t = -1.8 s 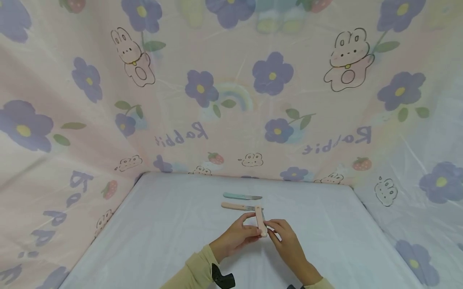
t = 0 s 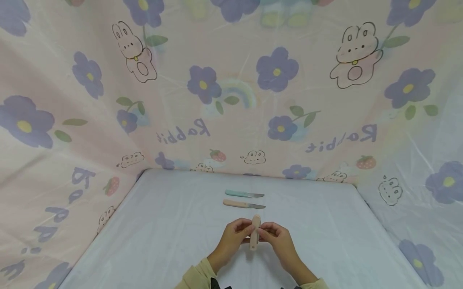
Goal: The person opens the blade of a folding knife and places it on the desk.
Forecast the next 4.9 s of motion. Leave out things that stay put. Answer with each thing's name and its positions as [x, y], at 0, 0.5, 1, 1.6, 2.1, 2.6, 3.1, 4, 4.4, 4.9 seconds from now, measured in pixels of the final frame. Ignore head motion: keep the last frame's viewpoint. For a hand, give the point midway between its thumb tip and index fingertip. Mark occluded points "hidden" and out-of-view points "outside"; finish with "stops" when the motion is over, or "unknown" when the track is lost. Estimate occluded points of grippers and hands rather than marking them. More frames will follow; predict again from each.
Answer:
pink folding knife: [255, 234] [253, 235] [253, 235] [252, 235] [250, 235] [247, 232] [247, 229] [245, 225] stops
left hand: [256, 227] [255, 227] [254, 227] [251, 227] [247, 226] [242, 224] [238, 220] [234, 220] [232, 220] [230, 222]

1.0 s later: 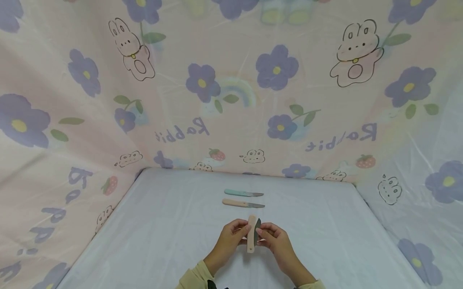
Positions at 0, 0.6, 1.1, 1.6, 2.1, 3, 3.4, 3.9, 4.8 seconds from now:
pink folding knife: [252, 234] [251, 234] [249, 235] [246, 232] [246, 229] [244, 225] [244, 224] [242, 221] [242, 218]
left hand: [253, 227] [250, 227] [246, 225] [241, 223] [237, 220] [233, 219] [231, 220] [229, 221] [230, 217]

